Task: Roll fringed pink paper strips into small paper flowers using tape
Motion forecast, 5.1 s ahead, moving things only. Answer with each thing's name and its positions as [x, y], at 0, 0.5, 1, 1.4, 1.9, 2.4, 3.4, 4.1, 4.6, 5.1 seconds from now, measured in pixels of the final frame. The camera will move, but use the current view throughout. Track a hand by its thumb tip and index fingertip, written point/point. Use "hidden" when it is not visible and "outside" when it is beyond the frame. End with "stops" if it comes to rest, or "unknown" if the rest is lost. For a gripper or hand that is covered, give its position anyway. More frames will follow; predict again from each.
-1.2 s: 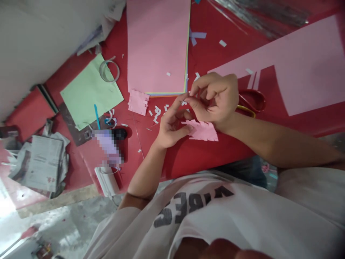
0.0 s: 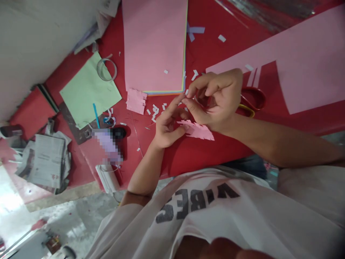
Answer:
fringed pink paper piece: [197, 130] [195, 130] [199, 129] [196, 126] [194, 125] [194, 123] [192, 121] [193, 128] [190, 125] [189, 126]
small strip of white-backed tape: [184, 98] [190, 101] [195, 97] [185, 93] [186, 94] [187, 98] [186, 97] [180, 110] [183, 104] [184, 103]
left hand: [190, 130]/[180, 95] [188, 129]/[185, 100] [194, 131]/[189, 101] [191, 126]/[181, 97] [190, 128]/[181, 97] [188, 127]/[182, 98] [187, 126]/[181, 98] [182, 126]/[180, 105] stops
right hand: [185, 103]/[205, 100] [189, 104]/[206, 90] [189, 101]/[215, 91] [185, 97]/[189, 105] [184, 98]/[187, 106] [185, 96]/[189, 108] [185, 96]/[188, 101] [180, 103]/[185, 107] [181, 118]/[189, 104] [183, 111]/[196, 110]

